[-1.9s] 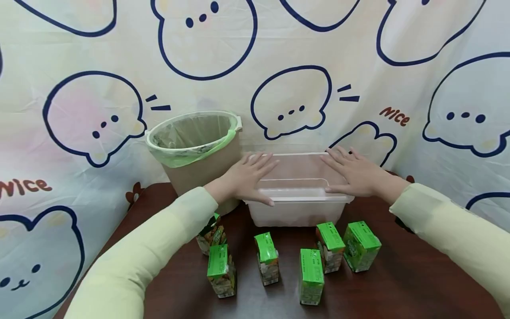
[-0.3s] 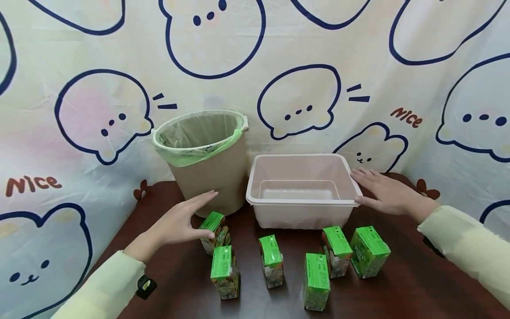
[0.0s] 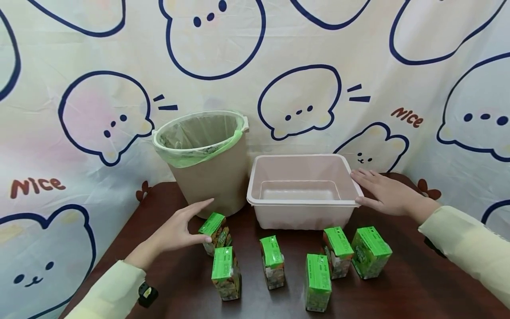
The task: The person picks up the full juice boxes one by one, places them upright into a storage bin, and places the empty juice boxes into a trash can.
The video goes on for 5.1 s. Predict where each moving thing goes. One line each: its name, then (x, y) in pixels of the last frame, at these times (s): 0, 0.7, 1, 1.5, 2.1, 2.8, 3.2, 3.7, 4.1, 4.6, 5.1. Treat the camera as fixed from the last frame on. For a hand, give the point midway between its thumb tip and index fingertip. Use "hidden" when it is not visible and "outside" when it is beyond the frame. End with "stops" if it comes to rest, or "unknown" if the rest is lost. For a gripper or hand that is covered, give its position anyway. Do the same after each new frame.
green-topped juice box: (215, 234) (215, 234) (216, 233) (215, 232) (214, 231) (213, 219) (223, 210) (253, 190) (279, 173) (305, 165) (322, 168)
left hand: (208, 219) (213, 224) (214, 226) (214, 227) (214, 226) (213, 209) (224, 196) (256, 176) (284, 159) (311, 151) (327, 155)

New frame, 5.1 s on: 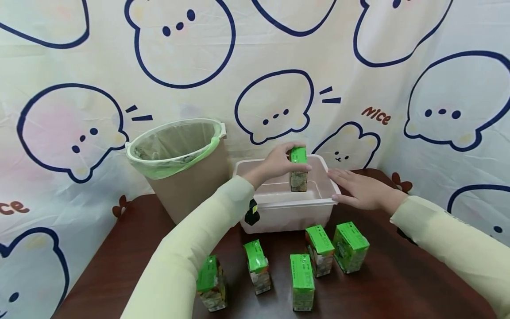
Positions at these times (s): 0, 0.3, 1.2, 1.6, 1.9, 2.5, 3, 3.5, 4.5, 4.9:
green-topped juice box: (299, 169) (301, 174) (306, 182) (307, 185) (307, 185) (305, 187) (303, 188) stops
left hand: (303, 156) (306, 161) (312, 178) (311, 181) (311, 182) (309, 187) (305, 185) (306, 177) (279, 174) (262, 180)

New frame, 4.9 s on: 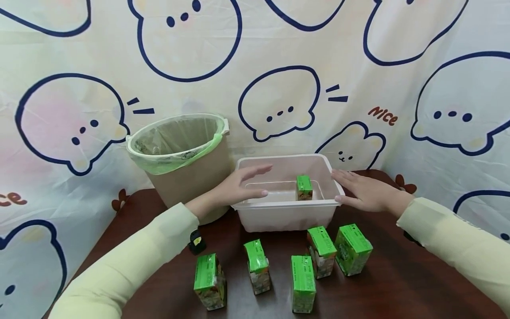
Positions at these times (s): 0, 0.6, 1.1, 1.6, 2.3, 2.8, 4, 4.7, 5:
green-topped juice box: (210, 282) (210, 282) (210, 282) (210, 282) (202, 279) (203, 280) (211, 220) (244, 175) (260, 169)
left hand: (265, 179) (229, 200) (206, 232) (205, 265) (207, 274) (208, 270) (208, 206) (238, 160) (257, 155)

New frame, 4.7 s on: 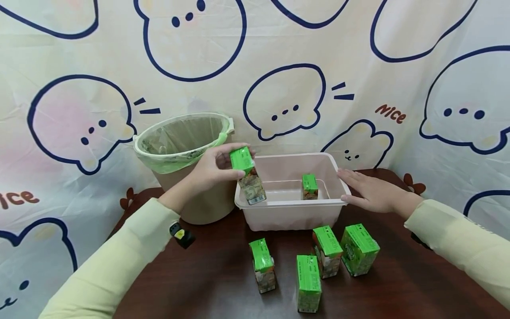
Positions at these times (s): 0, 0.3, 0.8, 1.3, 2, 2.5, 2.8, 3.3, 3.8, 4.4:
green-topped juice box: (248, 175) (265, 169) (284, 170) (287, 178) (288, 183) (292, 187) stops
left hand: (243, 160) (262, 154) (282, 158) (288, 167) (289, 176) (291, 183) (292, 183) (292, 183) (293, 185) (290, 182)

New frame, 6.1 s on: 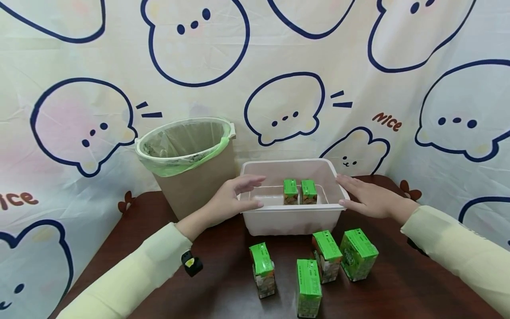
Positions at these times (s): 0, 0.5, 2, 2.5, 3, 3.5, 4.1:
green-topped juice box: (263, 270) (263, 270) (263, 270) (264, 269) (262, 256) (262, 227) (262, 180)
left hand: (260, 191) (261, 228) (267, 258) (268, 256) (265, 242) (262, 210) (261, 160)

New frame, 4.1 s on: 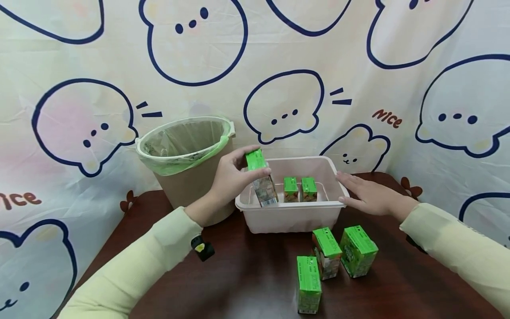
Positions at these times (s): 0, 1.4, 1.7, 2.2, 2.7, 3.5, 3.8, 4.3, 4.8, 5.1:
green-topped juice box: (261, 178) (267, 178) (268, 183) (271, 186) (273, 188) stops
left hand: (260, 158) (271, 165) (272, 171) (274, 176) (275, 181) (278, 188) (278, 187) (277, 183) (278, 175) (277, 170)

